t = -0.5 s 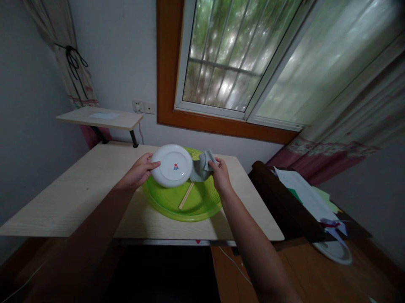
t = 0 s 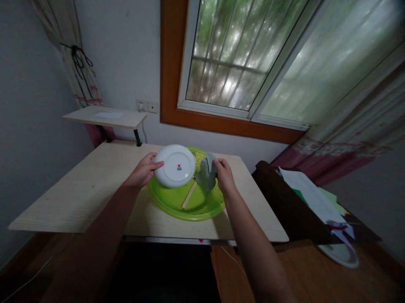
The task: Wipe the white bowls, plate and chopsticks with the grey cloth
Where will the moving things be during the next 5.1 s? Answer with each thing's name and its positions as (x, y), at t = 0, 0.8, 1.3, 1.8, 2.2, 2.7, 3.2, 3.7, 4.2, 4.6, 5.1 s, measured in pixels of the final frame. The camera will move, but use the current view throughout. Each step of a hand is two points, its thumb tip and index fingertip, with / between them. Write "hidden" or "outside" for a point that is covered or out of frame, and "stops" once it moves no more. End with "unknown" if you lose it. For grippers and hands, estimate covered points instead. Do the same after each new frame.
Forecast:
grey cloth: (207, 173) (202, 172) (183, 168) (181, 172) (181, 173) (192, 169) (202, 168) (180, 163) (186, 174) (176, 175) (184, 172)
right hand: (213, 159)/(214, 163) (207, 160)/(208, 164) (186, 148)/(187, 151) (185, 161)/(181, 159) (185, 168)/(183, 166) (203, 161)/(204, 162) (203, 159)/(204, 161) (173, 182)/(168, 169) (182, 177)/(182, 173) (176, 184)/(170, 171) (185, 175)/(183, 170)

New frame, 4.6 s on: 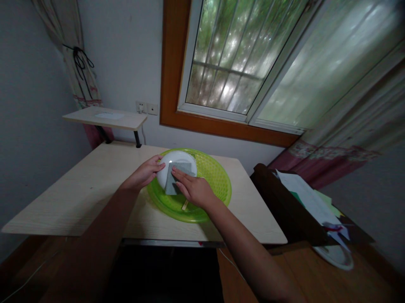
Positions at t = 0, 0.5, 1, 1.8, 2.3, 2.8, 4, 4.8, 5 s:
white plate: (176, 169) (174, 165) (175, 166) (176, 169) (176, 170) (175, 171) (174, 177) stops
grey cloth: (177, 177) (185, 174) (177, 177) (176, 181) (181, 171) (181, 182) (173, 176) (175, 175) (182, 172)
left hand: (168, 165)/(166, 160) (161, 159)/(160, 157) (164, 162)/(162, 159) (167, 165)/(165, 161) (166, 165)/(163, 161) (166, 166)/(165, 161) (170, 172)/(171, 166) stops
right hand: (178, 185)/(171, 172) (186, 177)/(184, 171) (178, 186)/(173, 172) (178, 189)/(170, 180) (184, 179)/(183, 166) (181, 188)/(175, 183) (177, 184)/(173, 167) (180, 180)/(175, 164) (188, 172)/(187, 159)

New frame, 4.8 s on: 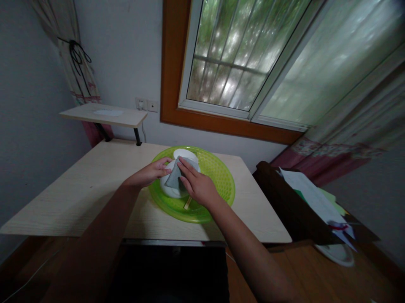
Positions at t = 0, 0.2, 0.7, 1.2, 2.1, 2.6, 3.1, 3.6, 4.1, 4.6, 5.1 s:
grey cloth: (177, 173) (185, 171) (178, 174) (182, 173) (192, 168) (196, 170) (192, 173) (194, 165) (184, 163) (193, 167) (185, 164)
left hand: (172, 171)/(174, 166) (173, 171)/(174, 167) (173, 172)/(176, 165) (172, 172)/(175, 166) (171, 172)/(172, 167) (172, 173)/(173, 165) (179, 183)/(180, 170) (177, 179)/(176, 170) stops
right hand: (183, 179)/(177, 162) (190, 171)/(190, 157) (179, 184)/(170, 167) (189, 173)/(186, 157) (192, 171)/(194, 157) (193, 170)/(200, 163) (190, 176)/(196, 164) (195, 172)/(192, 158) (181, 182)/(174, 168) (196, 167)/(193, 156) (179, 183)/(173, 167)

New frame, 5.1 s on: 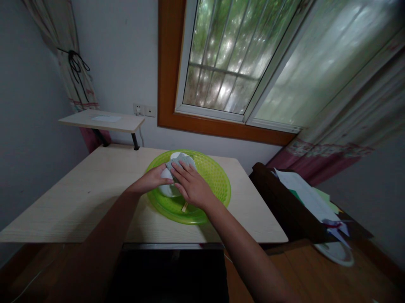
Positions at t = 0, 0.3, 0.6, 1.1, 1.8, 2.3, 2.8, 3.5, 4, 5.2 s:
grey cloth: (181, 167) (186, 165) (190, 170) (184, 167) (190, 169) (185, 164) (192, 168) (194, 168) (190, 164) (198, 168)
right hand: (176, 186)/(169, 170) (184, 176)/(182, 160) (193, 169)/(191, 159) (179, 182)/(176, 164) (190, 171)/(191, 157) (177, 182)/(174, 165) (193, 169)/(192, 157) (196, 167)/(191, 159) (186, 174)/(183, 160) (192, 171)/(195, 159)

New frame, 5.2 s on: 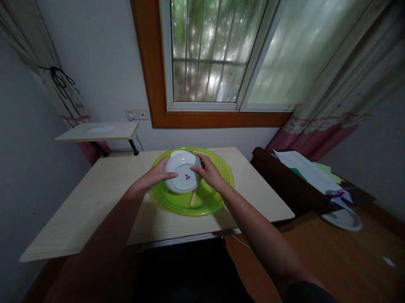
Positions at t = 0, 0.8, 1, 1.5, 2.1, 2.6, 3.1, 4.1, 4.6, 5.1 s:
white plate: (182, 174) (184, 154) (182, 157) (183, 161) (184, 161) (182, 158) (184, 155) (186, 175) (187, 179) (187, 179)
grey cloth: (198, 162) (196, 146) (193, 152) (184, 149) (192, 148) (194, 151) (201, 148) (199, 161) (199, 167) (199, 166)
left hand: (177, 174)/(175, 162) (181, 152)/(178, 145) (179, 153)/(178, 147) (180, 156)/(179, 150) (181, 158)/(180, 152) (178, 155)/(178, 149) (177, 152)/(176, 145) unknown
right hand: (192, 167)/(193, 154) (194, 145)/(192, 136) (192, 150)/(188, 141) (183, 161)/(176, 151) (192, 152)/(187, 142) (193, 150)/(189, 140) (194, 149)/(195, 138) (193, 168)/(191, 154) (193, 174)/(191, 159) (193, 173)/(191, 159)

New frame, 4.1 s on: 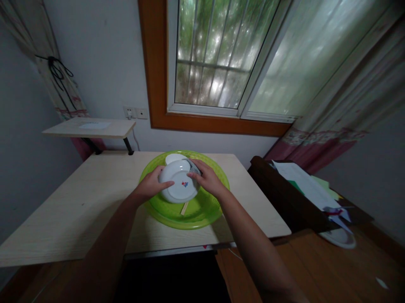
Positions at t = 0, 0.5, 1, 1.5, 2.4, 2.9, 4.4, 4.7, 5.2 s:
grey cloth: (194, 167) (194, 173) (194, 172) (194, 172) (190, 172) (179, 167) (180, 165) (189, 170) (181, 167)
right hand: (188, 174)/(186, 159) (187, 181)/(186, 164) (188, 179)/(186, 164) (187, 179)/(186, 164) (187, 180)/(184, 164) (181, 184)/(171, 171) (179, 185)/(172, 170) (190, 169)/(186, 162) (182, 182)/(174, 169)

